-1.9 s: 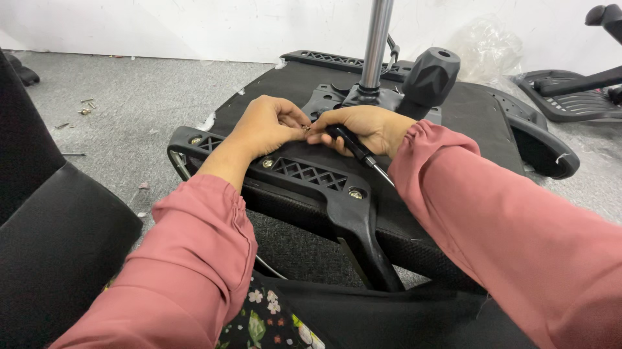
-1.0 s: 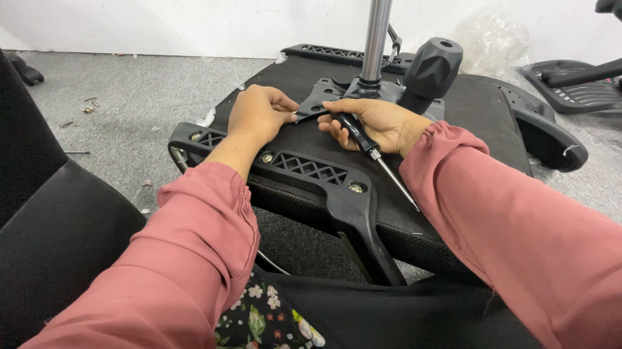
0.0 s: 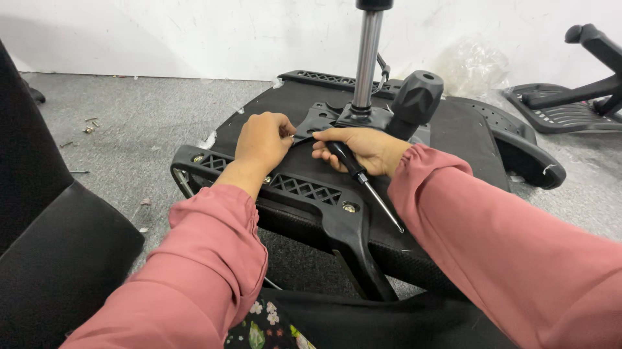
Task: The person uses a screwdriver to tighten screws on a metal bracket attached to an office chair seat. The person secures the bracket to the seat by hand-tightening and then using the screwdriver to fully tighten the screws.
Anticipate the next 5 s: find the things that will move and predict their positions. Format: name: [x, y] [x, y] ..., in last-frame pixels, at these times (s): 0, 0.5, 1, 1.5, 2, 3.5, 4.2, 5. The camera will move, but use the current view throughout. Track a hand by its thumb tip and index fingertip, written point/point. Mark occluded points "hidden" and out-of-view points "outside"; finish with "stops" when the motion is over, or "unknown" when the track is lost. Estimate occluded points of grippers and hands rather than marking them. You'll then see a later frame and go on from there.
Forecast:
black-handled screwdriver: [360, 175] [365, 154] [340, 101] [330, 81] [343, 95] [344, 97] [346, 98] [328, 65]
right hand: [319, 133]/[320, 146] [325, 99]/[331, 111] [360, 34]/[355, 31] [336, 30]/outside [349, 46]/[365, 9] [343, 59]/[358, 24] [345, 62]/[358, 25] [336, 36]/outside

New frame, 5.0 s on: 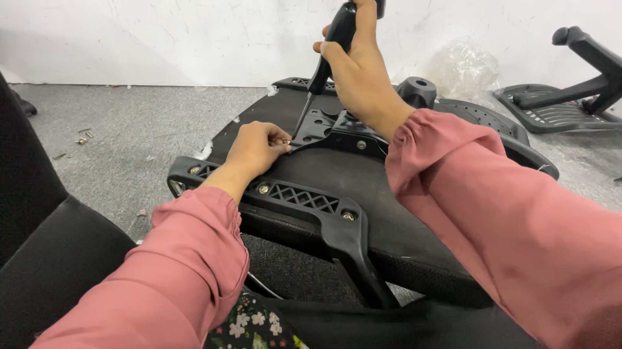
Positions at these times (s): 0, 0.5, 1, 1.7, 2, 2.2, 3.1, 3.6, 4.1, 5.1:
black-handled screwdriver: [321, 76] [305, 69] [336, 108] [341, 168] [341, 169] [341, 168] [331, 153] [381, 160] stops
small metal screw: [289, 142] [289, 144] [276, 140] [283, 143] [283, 143] [285, 143] [278, 137] [280, 138] [285, 141] [285, 145]
right hand: [328, 47]/outside [303, 45]/outside [332, 123]/[315, 96] [336, 173]/[342, 163] [336, 173]/[342, 162] [336, 172]/[342, 163] [329, 162]/[330, 142] [320, 151]/[317, 138] [318, 154]/[316, 137] [317, 155]/[312, 137]

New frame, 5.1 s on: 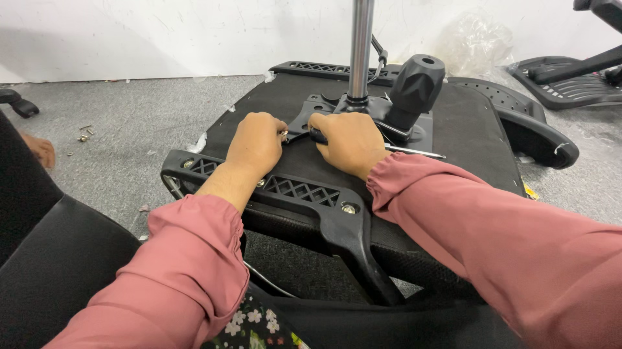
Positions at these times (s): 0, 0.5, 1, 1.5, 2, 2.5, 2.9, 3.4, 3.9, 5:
black-handled screwdriver: [387, 146] [389, 149] [319, 49] [306, 57] [297, 60] [282, 62] [284, 70] [304, 53] [323, 95] [327, 118]
left hand: [282, 134]/[286, 130] [281, 133]/[288, 129] [284, 137]/[283, 134] [285, 137]/[280, 137] [286, 138]/[278, 140] [282, 142]/[280, 135] [281, 138]/[279, 124] [283, 137]/[289, 129] [280, 132]/[279, 125] [284, 138]/[283, 130]
right hand: [318, 144]/[312, 126] [317, 147]/[314, 128] [310, 20]/outside [295, 33]/outside [283, 35]/outside [274, 33]/outside [265, 54]/outside [295, 28]/outside [318, 96]/[323, 54] [332, 122]/[344, 91]

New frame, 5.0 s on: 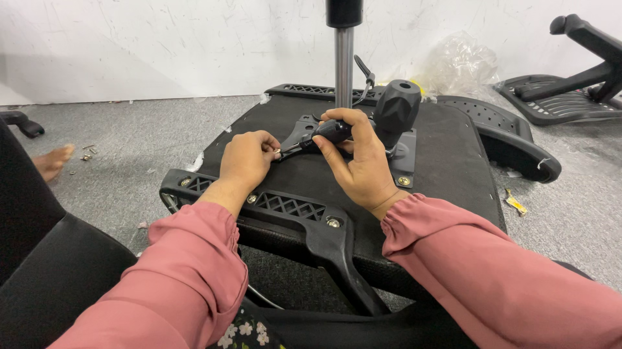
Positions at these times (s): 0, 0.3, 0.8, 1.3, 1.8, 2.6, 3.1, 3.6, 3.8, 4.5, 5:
black-handled screwdriver: [314, 139] [311, 139] [306, 141] [309, 133] [312, 129] [299, 88] [289, 83] [292, 84] [292, 83] [282, 85] [285, 86]
left hand: [278, 156]/[276, 149] [277, 153]/[276, 148] [275, 155]/[272, 150] [274, 157]/[275, 153] [276, 157]/[274, 153] [279, 155]/[264, 137] [276, 157]/[276, 152] stops
right hand: [319, 142]/[328, 115] [317, 142]/[327, 114] [312, 141]/[323, 114] [315, 127]/[330, 95] [320, 119]/[340, 91] [294, 66]/[299, 26] [282, 57]/[280, 18] [284, 56]/[278, 14] [284, 53]/[279, 11] [274, 54]/[268, 8] [276, 58]/[270, 17]

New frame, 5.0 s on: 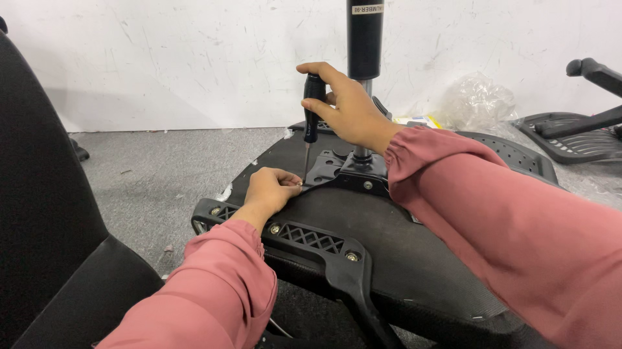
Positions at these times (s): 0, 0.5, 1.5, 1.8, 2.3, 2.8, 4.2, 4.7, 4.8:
black-handled screwdriver: [311, 128] [304, 128] [293, 131] [293, 132] [291, 132] [292, 133] [293, 134] [298, 137] [301, 136]
right hand: [304, 105]/[301, 70] [295, 103]/[289, 69] [282, 107]/[267, 69] [281, 103]/[269, 66] [276, 106]/[266, 74] [277, 104]/[270, 75] [279, 101]/[267, 76] [286, 107]/[276, 81] [293, 105]/[286, 80]

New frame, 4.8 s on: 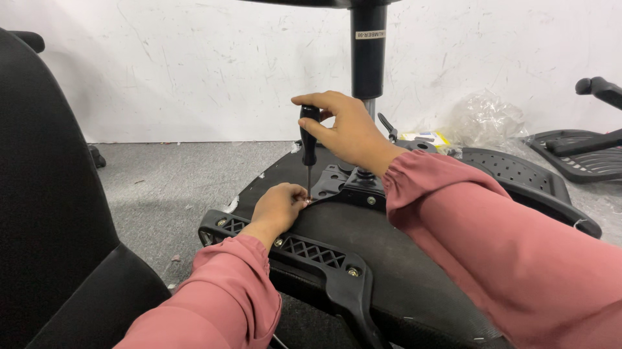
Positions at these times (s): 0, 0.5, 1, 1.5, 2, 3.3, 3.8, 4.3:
black-handled screwdriver: [309, 153] [312, 146] [315, 144] [320, 146] [307, 147] [298, 148] stops
right hand: [302, 123]/[296, 99] [314, 118]/[308, 94] [313, 118]/[310, 94] [319, 119]/[317, 93] [304, 115]/[299, 91] [296, 119]/[283, 90] [280, 122]/[273, 91] [283, 123]/[275, 94]

